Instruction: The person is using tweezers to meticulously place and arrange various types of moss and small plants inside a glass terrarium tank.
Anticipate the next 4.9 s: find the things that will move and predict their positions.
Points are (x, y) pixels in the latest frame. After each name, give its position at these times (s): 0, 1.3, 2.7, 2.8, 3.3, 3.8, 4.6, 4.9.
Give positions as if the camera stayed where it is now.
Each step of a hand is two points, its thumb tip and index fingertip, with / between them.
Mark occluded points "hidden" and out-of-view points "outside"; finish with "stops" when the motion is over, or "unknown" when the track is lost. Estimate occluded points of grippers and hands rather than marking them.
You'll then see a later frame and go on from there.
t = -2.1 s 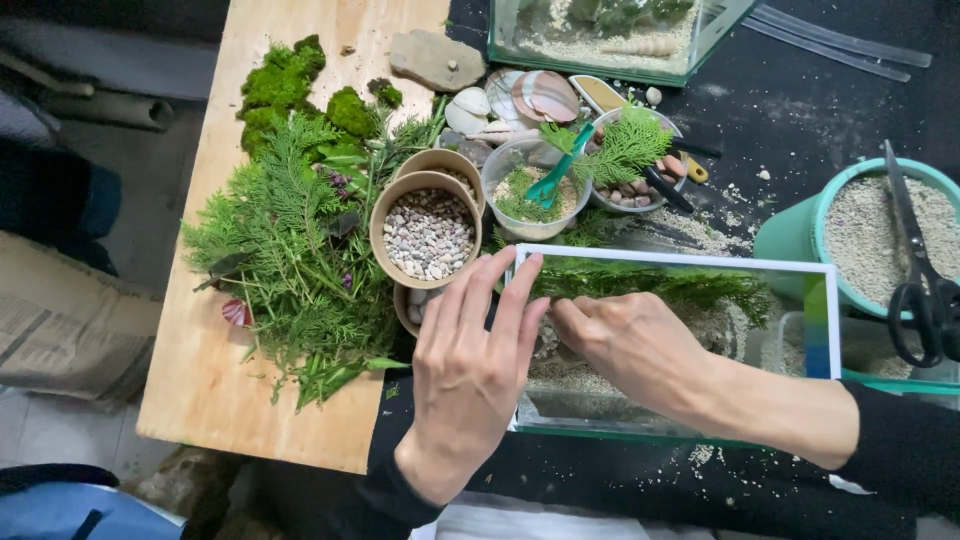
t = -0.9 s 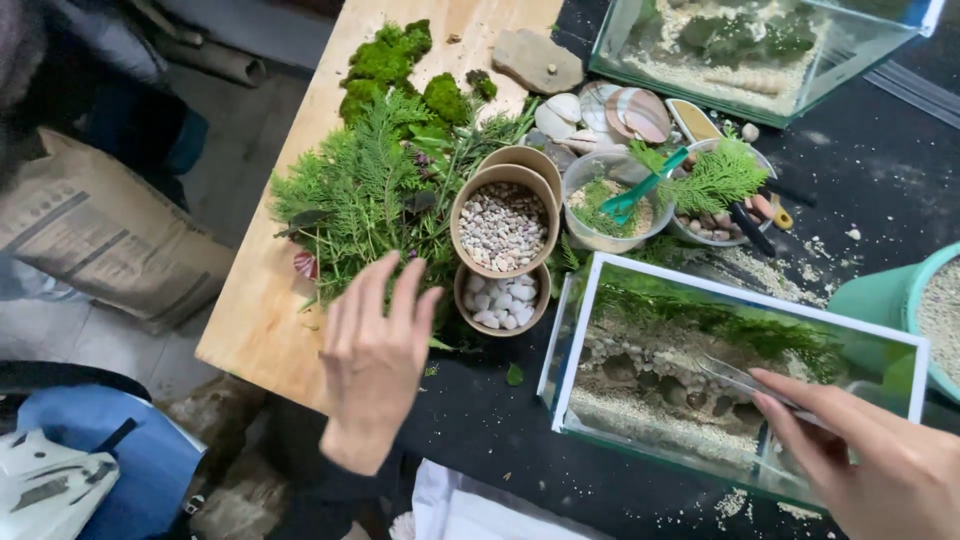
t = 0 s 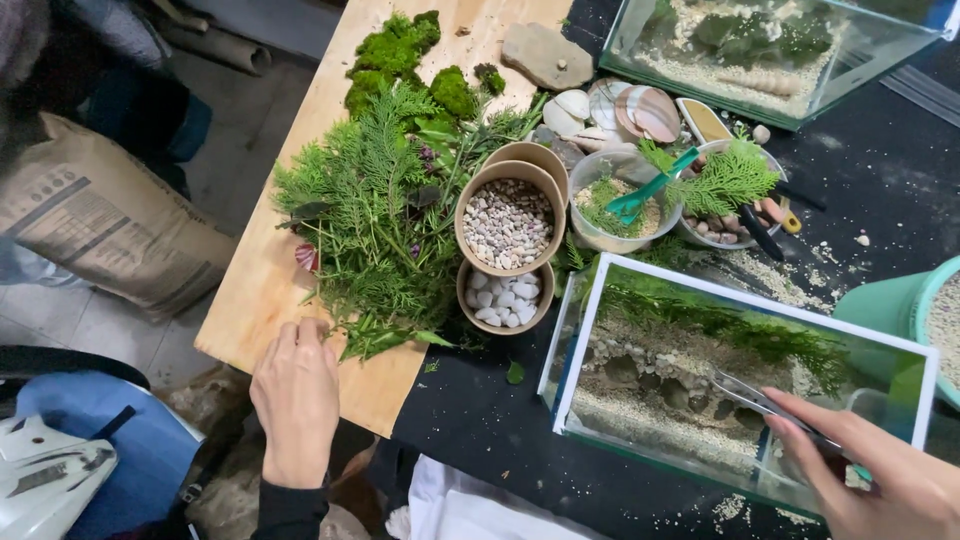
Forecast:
left hand: (325, 353)/(321, 329) (422, 306)/(406, 283) (424, 266)/(415, 258) (422, 265)/(412, 255) (426, 263)/(412, 253) (412, 271)/(403, 268) (359, 260)/(351, 267) (380, 246)/(372, 252)

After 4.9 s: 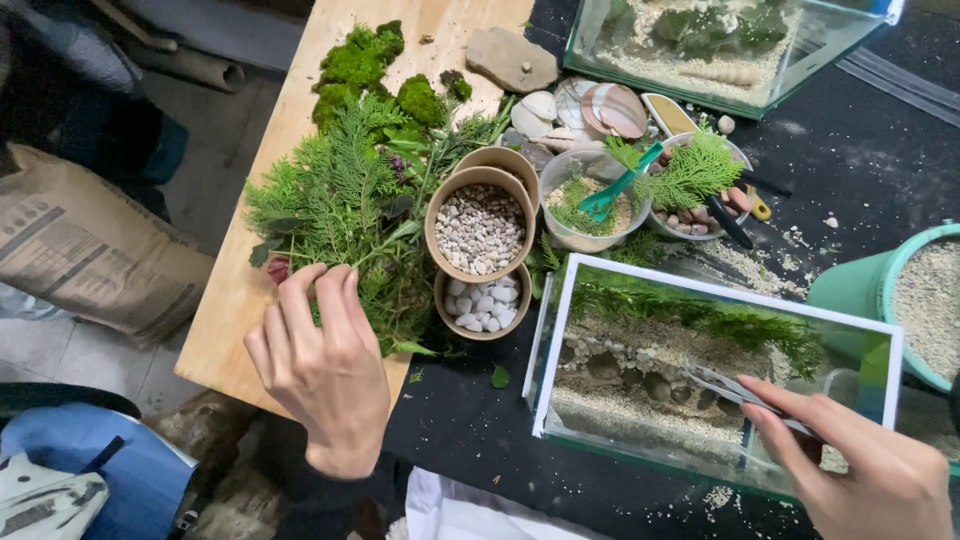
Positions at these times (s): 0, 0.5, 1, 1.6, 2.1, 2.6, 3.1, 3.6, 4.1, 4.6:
metal tweezers: (744, 396) (743, 395) (708, 404) (709, 402) (709, 395) (712, 383) (718, 395) (718, 397) (739, 385) (699, 359)
long thin green sprig: (387, 243) (384, 236) (502, 274) (710, 341) (729, 347) (723, 334) (733, 360) (729, 385) (733, 362) (697, 337)
left hand: (351, 265)/(344, 271) (350, 265)/(345, 269) (490, 293)/(483, 297) (627, 376)/(643, 357) (628, 375)/(643, 357) (663, 383)/(653, 346) (676, 384)/(682, 356) (672, 378)/(675, 361) (663, 370)/(663, 334) (636, 335)/(646, 296)
right hand: (749, 421)/(742, 381) (751, 419)/(744, 380) (723, 433)/(715, 403) (717, 416)/(703, 394) (723, 402)/(704, 388) (726, 401)/(727, 379) (729, 416)/(733, 393) (730, 419)/(737, 397) (756, 418)/(761, 388) (720, 389)/(734, 378)

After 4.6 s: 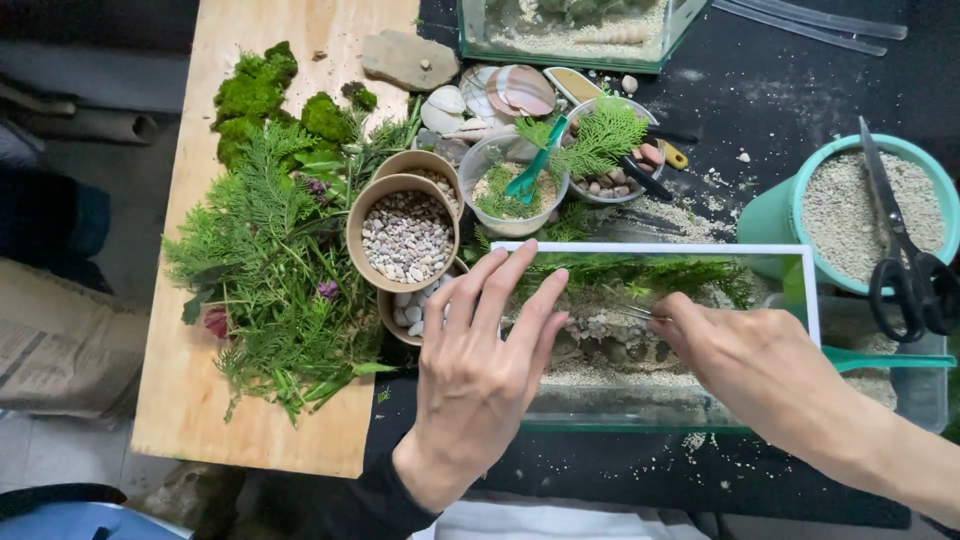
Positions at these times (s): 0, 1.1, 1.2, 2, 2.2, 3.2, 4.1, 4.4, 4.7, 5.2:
left hand: (560, 309)/(560, 270) (560, 309)/(558, 277) (560, 310)/(558, 279) (561, 307)/(557, 278) (544, 315)/(579, 290) (565, 285)/(569, 296) (582, 278)/(580, 292) (578, 281)/(574, 295) stops
right hand: (665, 339)/(676, 325) (679, 317)/(661, 317) (679, 314)/(660, 318) (647, 319)/(651, 319) (655, 317)/(651, 320) (659, 310)/(628, 290) (656, 310)/(642, 312) (651, 310)/(641, 309) (658, 306)/(641, 304) (658, 303)/(642, 306)

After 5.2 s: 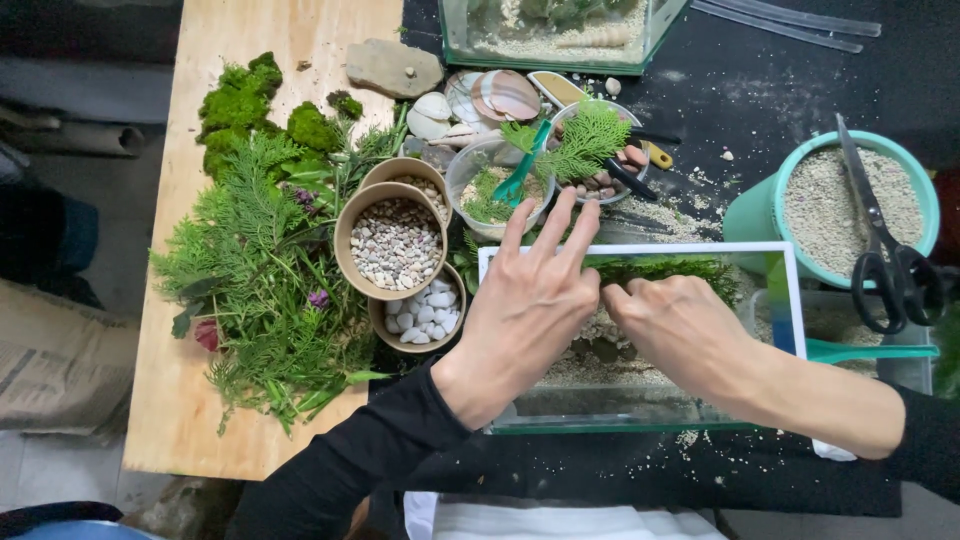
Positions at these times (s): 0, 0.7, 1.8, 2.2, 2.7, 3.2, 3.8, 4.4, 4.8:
metal tweezers: hidden hidden (644, 309) (657, 313) (676, 329) stops
left hand: (569, 280)/(562, 300) (566, 286)/(560, 303) (552, 290)/(563, 292) (545, 259)/(554, 265) (247, 296)/(225, 279) (299, 345)/(273, 343) (239, 342)/(222, 346) (254, 383)/(226, 371) (268, 304)/(249, 284)
right hand: (648, 300)/(633, 304) (645, 300)/(631, 306) (659, 322)/(675, 330) (674, 336)/(672, 313) (691, 347)/(673, 318) (681, 342)/(666, 318) (688, 352)/(667, 316) (681, 347)/(667, 317) (682, 345)/(667, 319)

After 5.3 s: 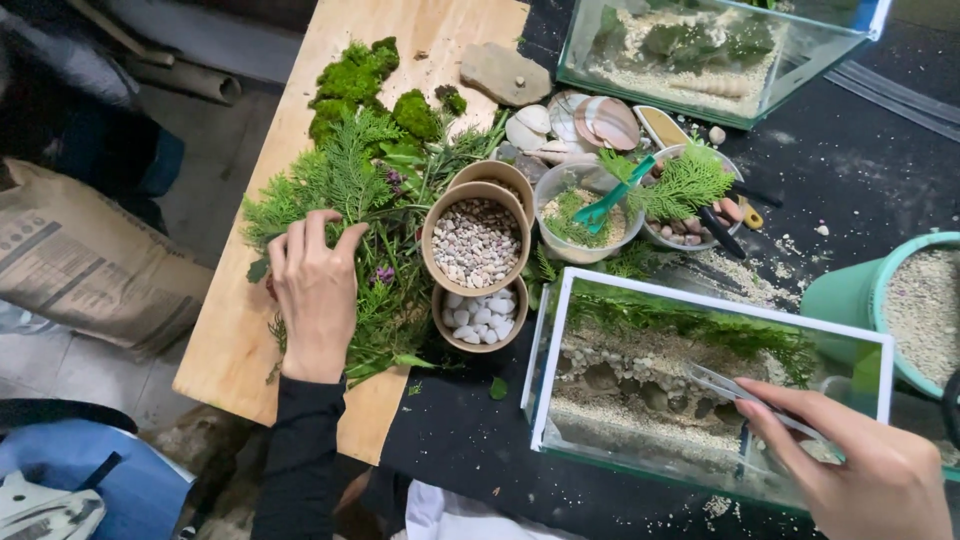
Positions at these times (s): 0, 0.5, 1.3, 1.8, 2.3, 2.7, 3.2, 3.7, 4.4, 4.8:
metal tweezers: (744, 395) (753, 393) (742, 419) (749, 415) (782, 412) (761, 417) (746, 410) (785, 410) (766, 396) (754, 383)
short leafy green sprig: hidden hidden (741, 361) (742, 376) (753, 385) (739, 394) (742, 396) (765, 389) (753, 382) (747, 371)
left hand: (342, 246)/(357, 221) (352, 232)/(353, 222) (702, 388)/(719, 352) (703, 403)/(728, 364) (716, 395)/(713, 354) (697, 380)/(687, 359) (694, 383)/(695, 355) (706, 378)/(695, 339) (677, 361)/(674, 327) (673, 361)/(672, 327)
right hand: (750, 421)/(741, 385) (757, 416)/(755, 385) (742, 431)/(741, 409) (739, 427)/(744, 406) (796, 433)/(797, 411) (770, 433)/(777, 418) (753, 432)/(766, 419) (792, 433)/(799, 415) (774, 424)/(790, 411) (765, 404)/(779, 407)

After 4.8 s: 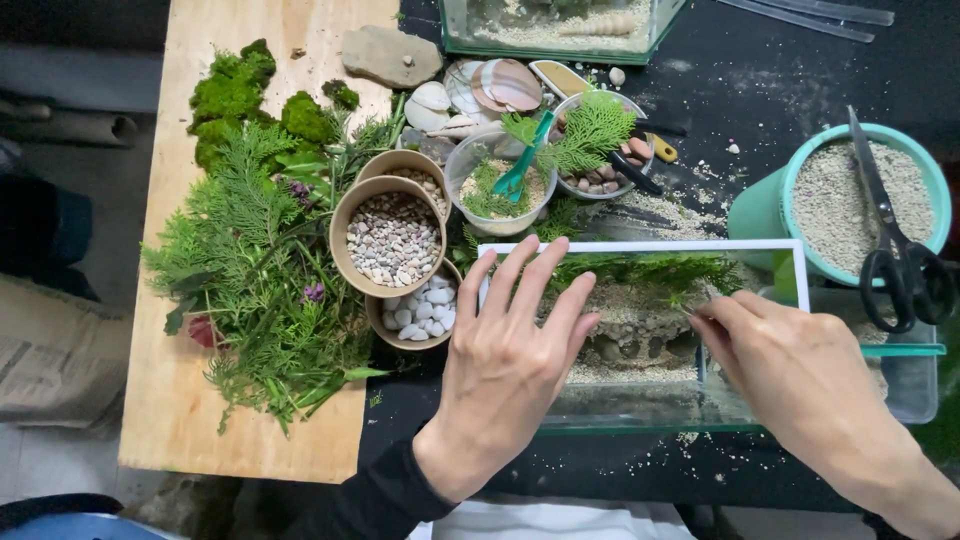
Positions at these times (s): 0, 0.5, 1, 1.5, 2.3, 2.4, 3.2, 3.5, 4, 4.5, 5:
metal tweezers: (687, 310) (690, 306) (700, 324) (679, 352) (711, 336) (705, 335) (685, 303) hidden hidden hidden hidden
short leafy green sprig: (679, 300) (679, 295) (681, 308) (656, 331) (702, 327) (692, 326) (669, 298) (665, 297) hidden hidden hidden
left hand: (592, 311)/(584, 278) (591, 309)/(583, 279) (602, 317)/(580, 294) (603, 326)/(575, 329) (604, 316)/(597, 286) (600, 316)/(595, 286) (592, 312)/(587, 286) stops
right hand: (700, 328)/(714, 327) (695, 318)/(702, 305) (714, 349)/(718, 326) (702, 371)/(704, 355) (736, 353)/(740, 344) (723, 361)/(725, 341) (689, 317)/(698, 310) (690, 314)/(708, 328) (684, 306)/(698, 323) (681, 304)/(701, 329) (683, 318)/(698, 324)

